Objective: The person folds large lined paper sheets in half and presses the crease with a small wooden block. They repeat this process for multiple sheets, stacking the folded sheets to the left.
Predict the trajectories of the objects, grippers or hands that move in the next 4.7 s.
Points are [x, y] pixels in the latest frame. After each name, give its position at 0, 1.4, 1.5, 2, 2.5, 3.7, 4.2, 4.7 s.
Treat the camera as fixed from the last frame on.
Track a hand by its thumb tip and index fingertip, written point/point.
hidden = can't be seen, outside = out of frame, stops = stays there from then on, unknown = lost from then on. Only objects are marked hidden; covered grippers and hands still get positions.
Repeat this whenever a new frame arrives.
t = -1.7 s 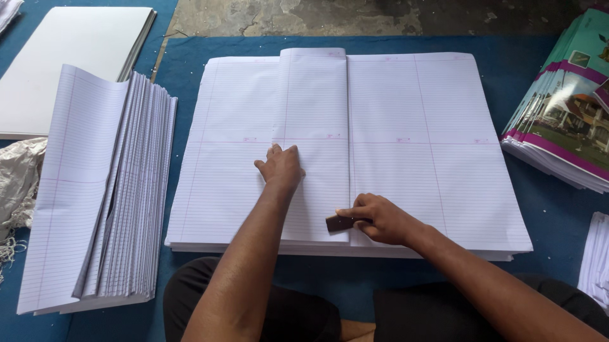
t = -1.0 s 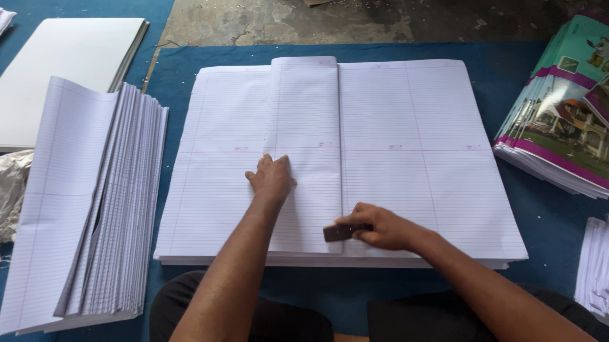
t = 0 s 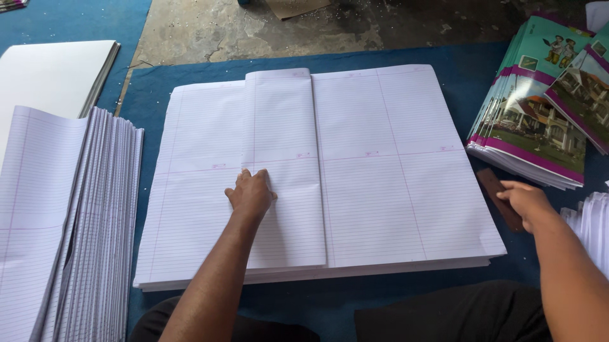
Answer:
small dark wooden block: [499, 199] [507, 213] stops
bunch of lined paper sheets: [284, 167] [278, 169] [276, 168] [302, 132] [322, 154] [286, 162] [180, 161] [58, 201]
left hand: [275, 195]/[265, 177] [309, 179]/[299, 155] [304, 174]/[297, 154] [304, 131]/[299, 116] [295, 150]/[292, 138] [259, 169]/[248, 152] [149, 167]/[134, 149] [31, 208]/[12, 185]
right hand: [499, 194]/[495, 184] [410, 171]/[412, 163] [405, 173]/[406, 161] [389, 178]/[391, 169] [371, 168]/[360, 187] [312, 191]/[316, 179] [211, 192]/[221, 172] [92, 246]/[116, 205]

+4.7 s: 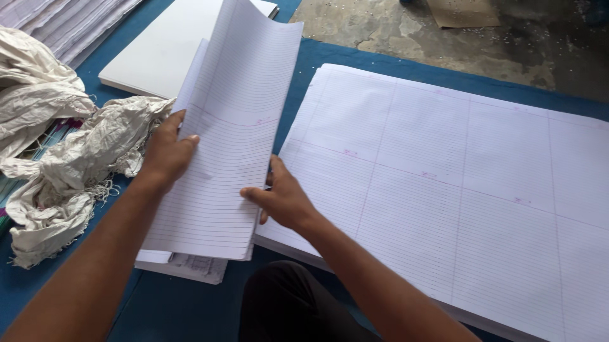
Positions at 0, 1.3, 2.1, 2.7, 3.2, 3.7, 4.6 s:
bunch of lined paper sheets: [228, 138] [188, 161] [193, 160] [182, 154] [182, 154] [182, 154] hidden
left hand: [197, 135]/[187, 110] [169, 177]/[146, 146] [170, 180]/[151, 152] [300, 160]/[303, 147] [383, 207]/[384, 197] [454, 237]/[451, 215] [507, 256]/[501, 228]
right hand: [243, 188]/[262, 158] [193, 224]/[225, 179] [198, 216]/[223, 179] [319, 204]/[321, 191] [419, 237]/[413, 218] [499, 262]/[499, 239] outside

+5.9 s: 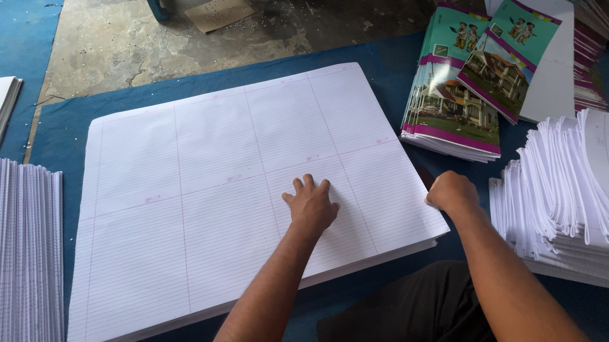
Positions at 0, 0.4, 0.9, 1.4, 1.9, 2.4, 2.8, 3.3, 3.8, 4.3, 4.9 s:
left hand: [338, 207]/[326, 187] [338, 206]/[326, 184] [337, 206]/[325, 182] [338, 204]/[325, 180] [338, 204]/[325, 179] [338, 205]/[327, 181] [371, 199]/[365, 184] [360, 167]/[375, 173] [344, 149]/[362, 153] [338, 145]/[357, 151] [338, 126]/[348, 133]
right hand: [431, 201]/[438, 194] [425, 200]/[429, 197] [430, 193]/[429, 192] [436, 188]/[436, 189] [434, 189]/[436, 192] [427, 195]/[433, 193] [441, 214]/[443, 226] [384, 223]/[400, 234] [413, 245]/[425, 241] [425, 243]/[441, 245] [423, 241]/[442, 245]

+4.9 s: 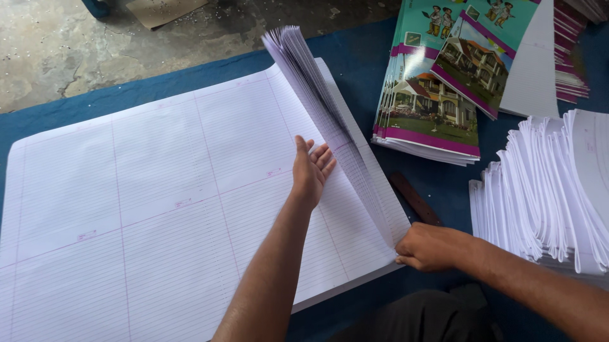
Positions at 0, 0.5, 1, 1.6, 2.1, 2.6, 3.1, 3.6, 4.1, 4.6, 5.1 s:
left hand: [297, 140]/[312, 143] [336, 142]/[318, 140] [335, 145]/[318, 141] [339, 151]/[322, 138] [337, 147]/[334, 143] [344, 150]/[334, 145] [336, 157]/[317, 130] [341, 150]/[342, 150] [338, 152]/[343, 160] [336, 148]/[339, 148] [346, 152]/[332, 140]
right hand: [397, 264]/[417, 267] [395, 265]/[416, 268] [395, 265]/[415, 268] [394, 265]/[414, 268] [395, 264]/[414, 266] [396, 264]/[414, 266] [396, 264]/[413, 266] [395, 265]/[413, 267] [405, 259]/[433, 251] [361, 160]/[368, 171] [382, 147]/[378, 153]

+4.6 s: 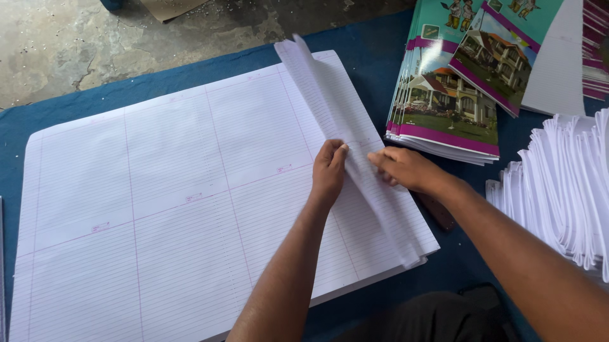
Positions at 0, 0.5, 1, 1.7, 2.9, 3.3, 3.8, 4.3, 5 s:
bunch of lined paper sheets: [219, 194] [217, 192] [219, 192] [220, 193] [213, 196] [214, 203] [242, 195] [192, 208] [140, 221]
left hand: [345, 144]/[348, 144] [355, 148]/[341, 136] [419, 279]/[419, 224] [413, 273]/[414, 222] [328, 147]/[333, 161] [279, 165]/[284, 171] [197, 200]/[201, 207] [114, 229]/[113, 230] [29, 253]/[29, 256]
right hand: [371, 156]/[377, 168] [393, 143]/[388, 149] [398, 140]/[385, 149] [395, 142]/[385, 150] [341, 159]/[349, 165] [278, 174]/[291, 186] [260, 198]/[266, 169] [228, 217]/[241, 171] [194, 223]/[207, 176]

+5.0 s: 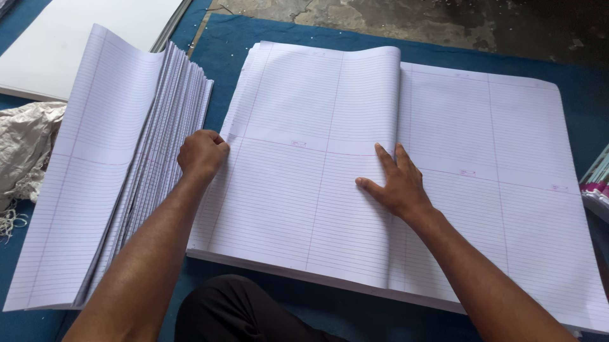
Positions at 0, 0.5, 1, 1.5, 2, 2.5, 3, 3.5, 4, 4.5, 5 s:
small dark wooden block: [604, 280] [604, 280] [604, 280] [604, 280] [604, 280] [604, 280] [604, 280] [604, 280] [594, 285] [604, 267] [550, 212]
left hand: [227, 146]/[223, 149] [223, 147]/[219, 150] [221, 147]/[218, 149] [218, 146]/[218, 148] [245, 145]/[246, 132] [336, 205]/[333, 150] [335, 208]/[335, 144] stops
right hand: [357, 182]/[380, 146] [354, 178]/[376, 147] [372, 158]/[388, 135] [366, 162]/[385, 136] [358, 170]/[385, 135] [354, 171]/[384, 134] [434, 183]/[443, 167] [569, 223]/[566, 211] [582, 274]/[595, 272] [586, 274]/[604, 281] [538, 218]/[544, 213]

